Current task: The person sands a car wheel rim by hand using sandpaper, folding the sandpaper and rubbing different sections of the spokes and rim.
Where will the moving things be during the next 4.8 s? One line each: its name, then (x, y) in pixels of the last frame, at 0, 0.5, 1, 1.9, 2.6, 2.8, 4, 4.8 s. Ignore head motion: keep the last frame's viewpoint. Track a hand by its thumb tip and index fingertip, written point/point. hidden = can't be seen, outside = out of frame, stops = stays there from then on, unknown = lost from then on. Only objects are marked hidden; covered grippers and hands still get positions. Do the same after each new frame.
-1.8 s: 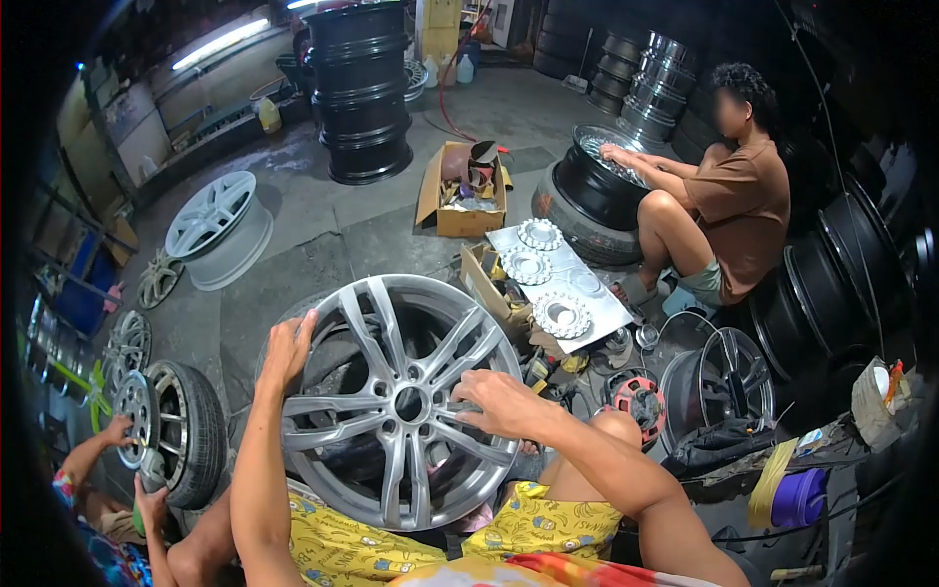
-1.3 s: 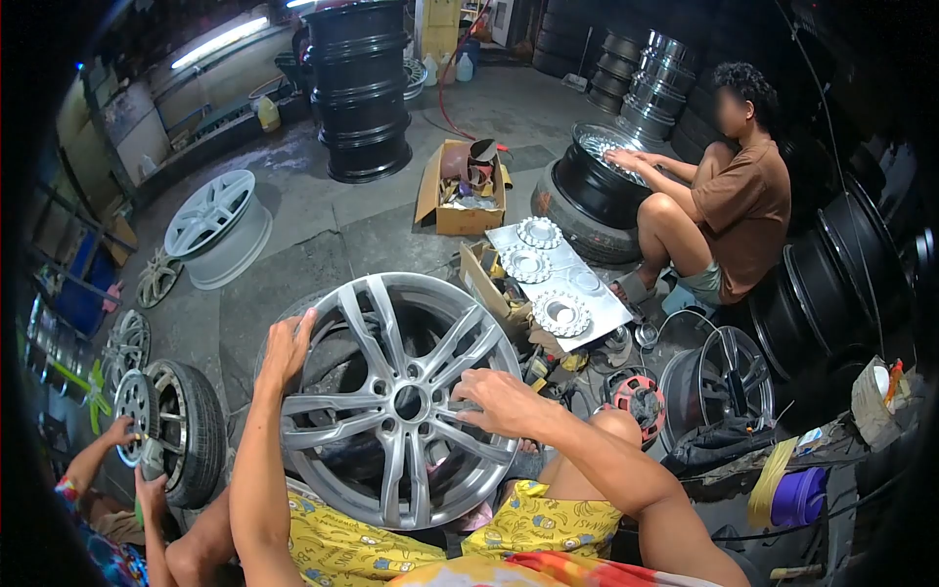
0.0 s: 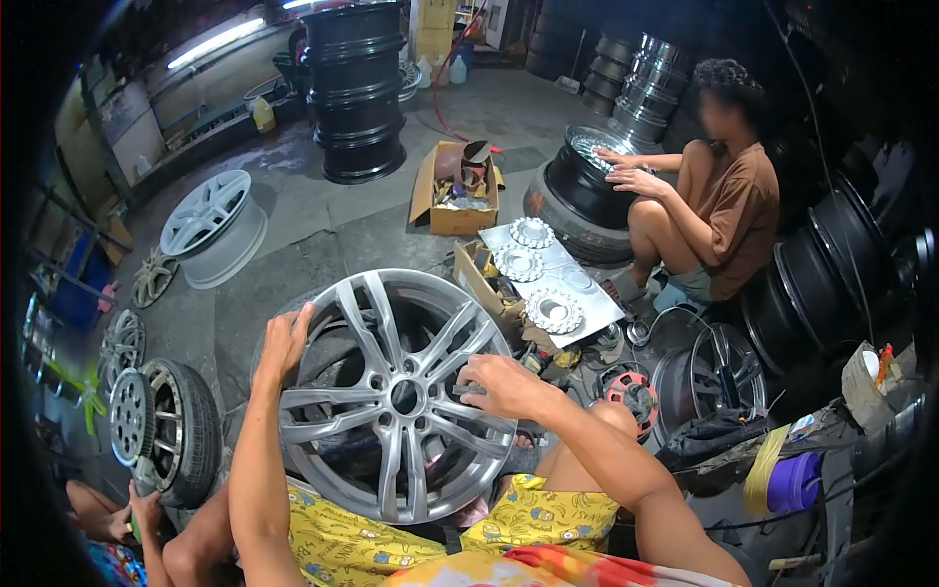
small folded piece of sandpaper: (461, 386) (461, 388) (523, 307) (545, 354) stops
right hand: (466, 399)/(465, 379) (466, 399)/(464, 382) (521, 310)/(525, 300) (546, 362)/(553, 353) (544, 356)/(549, 347) (545, 355)/(549, 348) (542, 354)/(548, 348) (536, 348)/(542, 332)

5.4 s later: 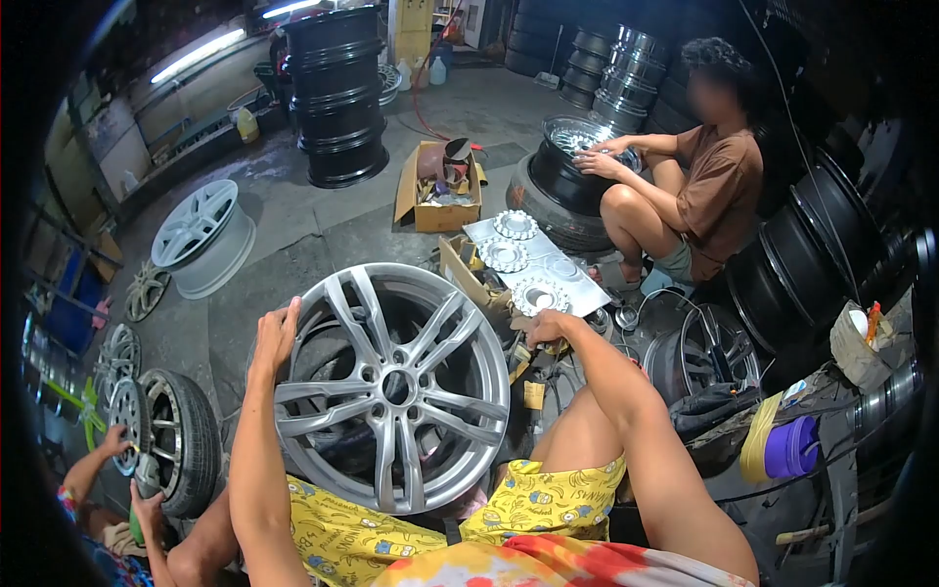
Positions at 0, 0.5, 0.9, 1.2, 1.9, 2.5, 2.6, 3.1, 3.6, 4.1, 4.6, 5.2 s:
small folded piece of sandpaper: (528, 343) (530, 342) (529, 342) (528, 342) (529, 343) (517, 323) (494, 330) (444, 415) (416, 430) (412, 416) stops
right hand: (531, 346)/(534, 339) (530, 344)/(534, 338) (530, 344)/(535, 335) (529, 344)/(534, 336) (530, 342)/(534, 335) (514, 329)/(517, 319) (488, 342)/(490, 332) (436, 418)/(438, 410) (407, 422)/(415, 424) (404, 415)/(413, 419) (398, 415)/(409, 415) (398, 414)/(405, 417)

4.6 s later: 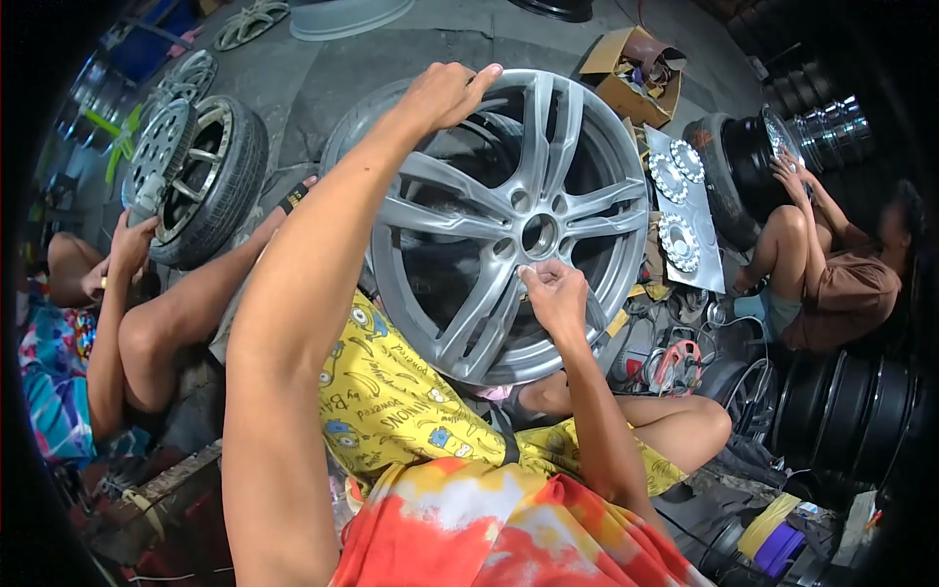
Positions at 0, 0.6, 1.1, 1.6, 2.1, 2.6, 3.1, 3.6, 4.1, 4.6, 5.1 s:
small folded piece of sandpaper: (527, 271) (529, 275) (525, 271) (526, 269) (536, 232) (523, 236) (571, 246) (553, 203) (592, 250) (574, 243) (575, 236)
right hand: (524, 266)/(531, 273) (525, 266)/(526, 272) (520, 263)/(519, 273) (522, 260)/(522, 270) (530, 230)/(536, 226) (517, 232)/(521, 228) (559, 238)/(561, 238) (547, 193)/(551, 201) (584, 242)/(586, 242) (568, 230)/(570, 239) (570, 222)/(575, 230)

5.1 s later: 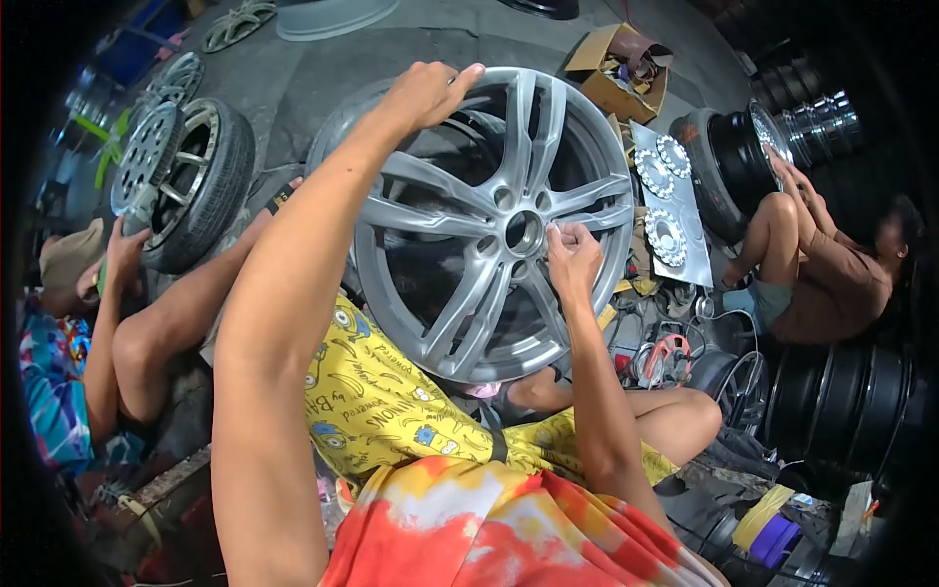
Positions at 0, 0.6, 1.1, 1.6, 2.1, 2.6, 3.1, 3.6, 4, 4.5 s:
small folded piece of sandpaper: (559, 232) (568, 277) (560, 270) (551, 263) (545, 269) (548, 271) (590, 305) (580, 304) (555, 300) (448, 305)
left hand: (481, 63)/(448, 91) (485, 64)/(450, 90) (481, 61)/(446, 88) (484, 64)/(445, 93) (483, 64)/(446, 94) (482, 62)/(451, 87) (475, 56)/(452, 81) (364, 70)/(354, 110) (317, 94)/(315, 136) (310, 99)/(311, 140)
right hand: (554, 219)/(559, 227) (564, 273)/(567, 271) (551, 261)/(555, 258) (547, 256)/(552, 255) (539, 264)/(544, 263) (541, 271)/(547, 269) (584, 295)/(583, 297) (574, 292)/(577, 302) (543, 294)/(554, 299) (459, 320)/(450, 305)

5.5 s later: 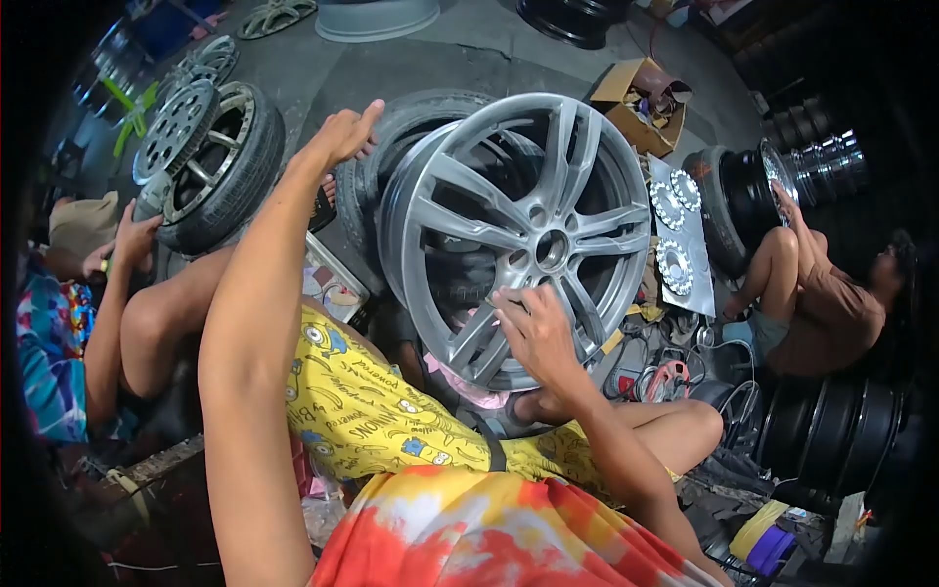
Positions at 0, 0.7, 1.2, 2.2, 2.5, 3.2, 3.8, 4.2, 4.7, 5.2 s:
small folded piece of sandpaper: (496, 302) (473, 234) (490, 237) (490, 232) (429, 220) (430, 225) (521, 217) (493, 216) (490, 204) (492, 206)
left hand: (382, 97)/(369, 139) (386, 101)/(372, 144) (372, 108)/(361, 151) (374, 109)/(361, 151) (373, 111)/(363, 153) (374, 111)/(362, 152) (363, 116)/(356, 155) (368, 113)/(356, 153) (376, 112)/(363, 153) (369, 117)/(356, 157)
right hand: (509, 305)/(501, 287) (478, 247)/(475, 226) (490, 242)/(490, 225) (501, 239)/(495, 225) (444, 234)/(431, 211) (447, 235)/(432, 211) (533, 230)/(524, 208) (492, 218)/(494, 200) (489, 203)/(493, 190) (489, 208)/(495, 194)

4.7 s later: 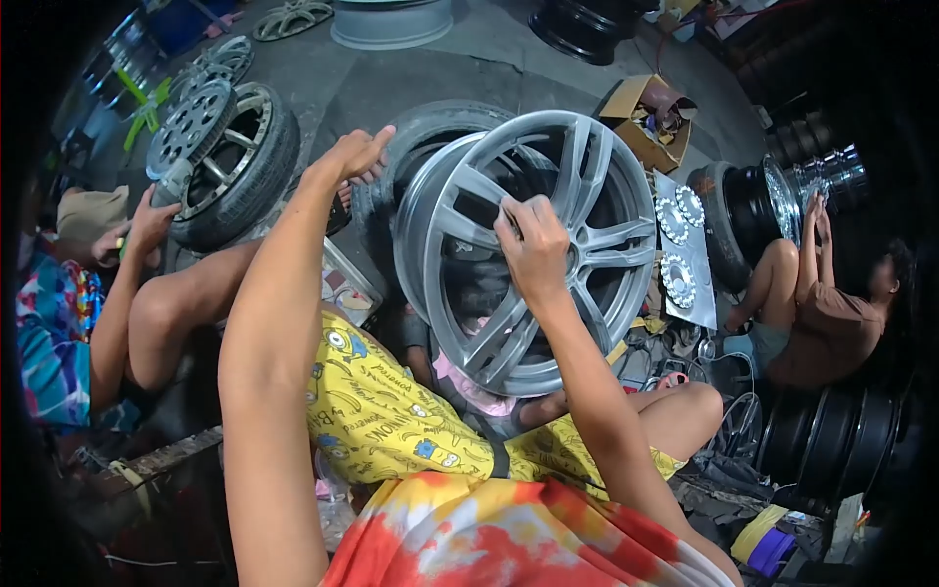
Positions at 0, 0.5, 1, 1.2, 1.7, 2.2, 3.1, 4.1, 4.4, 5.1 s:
small folded piece of sandpaper: (505, 214) (507, 217) (550, 257) (553, 229) (537, 234) (505, 202) (427, 255) (429, 257) (493, 361) (468, 367)
right hand: (504, 214)/(509, 202) (504, 219)/(510, 206) (545, 250)/(550, 239) (554, 240)/(557, 225) (537, 236)/(538, 221) (506, 208)/(507, 187) (447, 278)/(434, 251) (436, 274)/(435, 244) (498, 381)/(495, 353) (482, 375)/(477, 342)

